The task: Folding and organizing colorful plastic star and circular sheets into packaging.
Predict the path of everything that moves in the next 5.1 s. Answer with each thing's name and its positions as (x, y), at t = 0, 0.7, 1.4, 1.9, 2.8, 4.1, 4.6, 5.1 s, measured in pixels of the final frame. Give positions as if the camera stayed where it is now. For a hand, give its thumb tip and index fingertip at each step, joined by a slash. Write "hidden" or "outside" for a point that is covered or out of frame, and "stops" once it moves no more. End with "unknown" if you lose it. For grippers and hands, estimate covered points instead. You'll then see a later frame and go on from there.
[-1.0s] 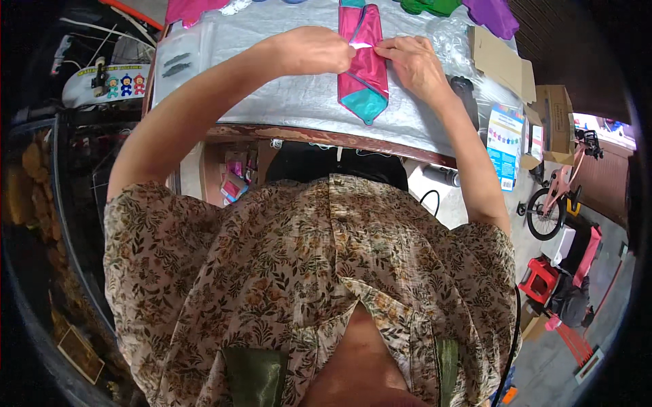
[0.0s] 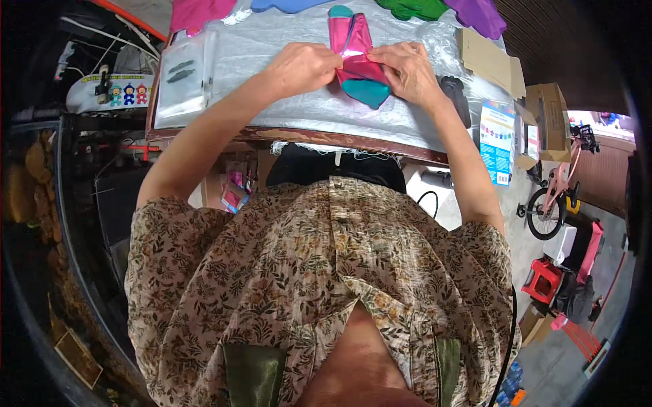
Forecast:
folded pink and teal foil sheets: (357, 57) (352, 37) (352, 39) (334, 36) (376, 68) (373, 73) (382, 65) (387, 75)
left hand: (329, 73)/(331, 70) (344, 54)/(325, 59) (342, 36)/(321, 32) (341, 41)/(341, 38) (388, 82)/(381, 66) (375, 106)/(372, 86) (384, 122)/(380, 95) (363, 67)/(372, 66)
right hand: (387, 68)/(373, 58) (371, 58)/(375, 60) (369, 50)/(375, 53) (366, 62)/(365, 66) (406, 72)/(404, 67) (406, 66)/(403, 63) (422, 59)/(420, 59) (421, 65)/(420, 64)

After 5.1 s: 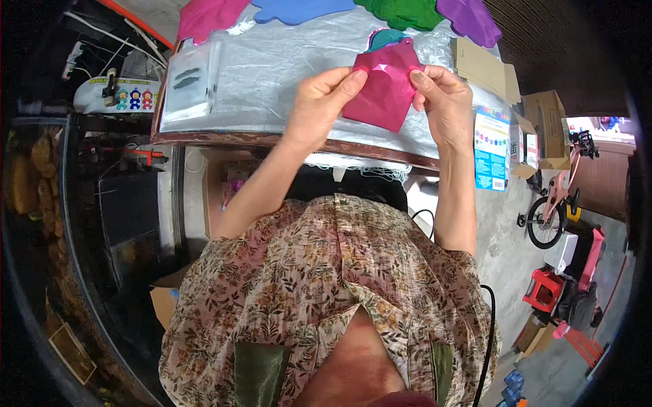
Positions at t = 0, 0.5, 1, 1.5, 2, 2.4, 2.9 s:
folded pink and teal foil sheets: (384, 83) (372, 75) (361, 83) (357, 85) stops
left hand: (362, 76)/(370, 76) (350, 79)/(350, 63) (343, 96)/(341, 90) (344, 109)/(335, 106) (347, 112)/(336, 103) (344, 101)/(335, 102) (344, 101)/(328, 104)
right hand: (415, 73)/(415, 73) (396, 70)/(396, 64) (390, 94)/(389, 87) (381, 110)/(381, 105) (375, 102)/(379, 101) stops

